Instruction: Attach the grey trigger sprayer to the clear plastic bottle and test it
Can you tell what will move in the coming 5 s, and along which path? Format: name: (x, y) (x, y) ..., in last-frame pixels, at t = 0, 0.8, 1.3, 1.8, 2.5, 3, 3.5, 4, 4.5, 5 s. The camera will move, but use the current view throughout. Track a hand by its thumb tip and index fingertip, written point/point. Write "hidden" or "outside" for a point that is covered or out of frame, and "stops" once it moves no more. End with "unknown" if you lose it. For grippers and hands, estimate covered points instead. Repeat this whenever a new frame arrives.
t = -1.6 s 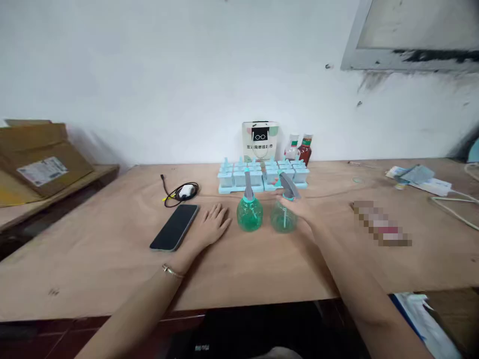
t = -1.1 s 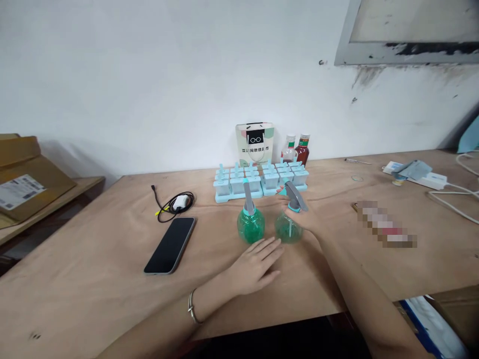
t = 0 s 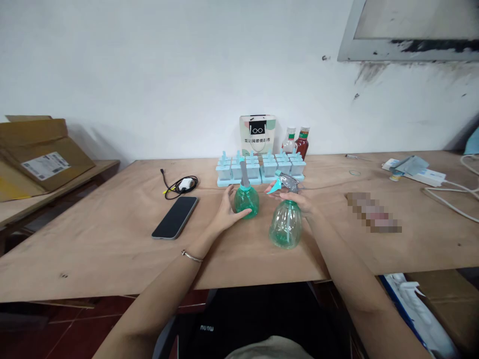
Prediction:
clear pale green spray bottle with grey trigger: (286, 217) (285, 224) (284, 231) (284, 234) (285, 238) (287, 240) (280, 235) stops
bright green spray bottle with grey trigger: (246, 197) (246, 199) (244, 196) (242, 188) (250, 187) stops
left hand: (250, 210)/(234, 185) (247, 219)/(240, 190) (247, 216)/(239, 197) (250, 206)/(234, 194) (251, 207)/(243, 194) stops
right hand: (280, 195)/(272, 186) (279, 198)/(275, 193) (280, 205)/(273, 200) (276, 208)/(267, 203) (277, 212)/(269, 208) (279, 214)/(269, 209) (275, 208)/(269, 204) (276, 208)/(270, 203) (273, 208)/(269, 205) (272, 209)/(268, 203)

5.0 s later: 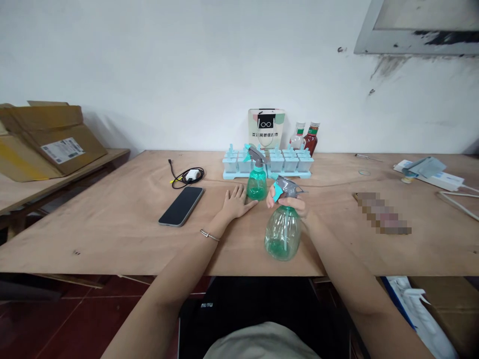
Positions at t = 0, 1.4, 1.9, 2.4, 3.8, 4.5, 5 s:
clear pale green spray bottle with grey trigger: (283, 226) (275, 213) (274, 216) stops
right hand: (279, 202)/(274, 196) (267, 192)/(263, 191) (261, 198)/(262, 201) (261, 199)/(256, 196) (260, 199)/(254, 194) (259, 200)/(253, 193) (260, 199)/(259, 199)

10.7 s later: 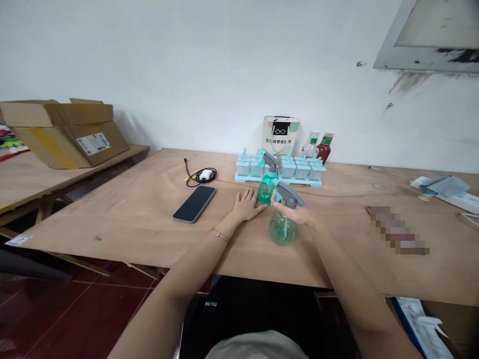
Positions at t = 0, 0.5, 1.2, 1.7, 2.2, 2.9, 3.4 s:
right hand: (272, 203)/(270, 201) (273, 204)/(265, 195) (273, 203)/(266, 195) (273, 202)/(268, 199) (272, 203)/(267, 199) (273, 203)/(267, 199) (272, 206)/(263, 190)

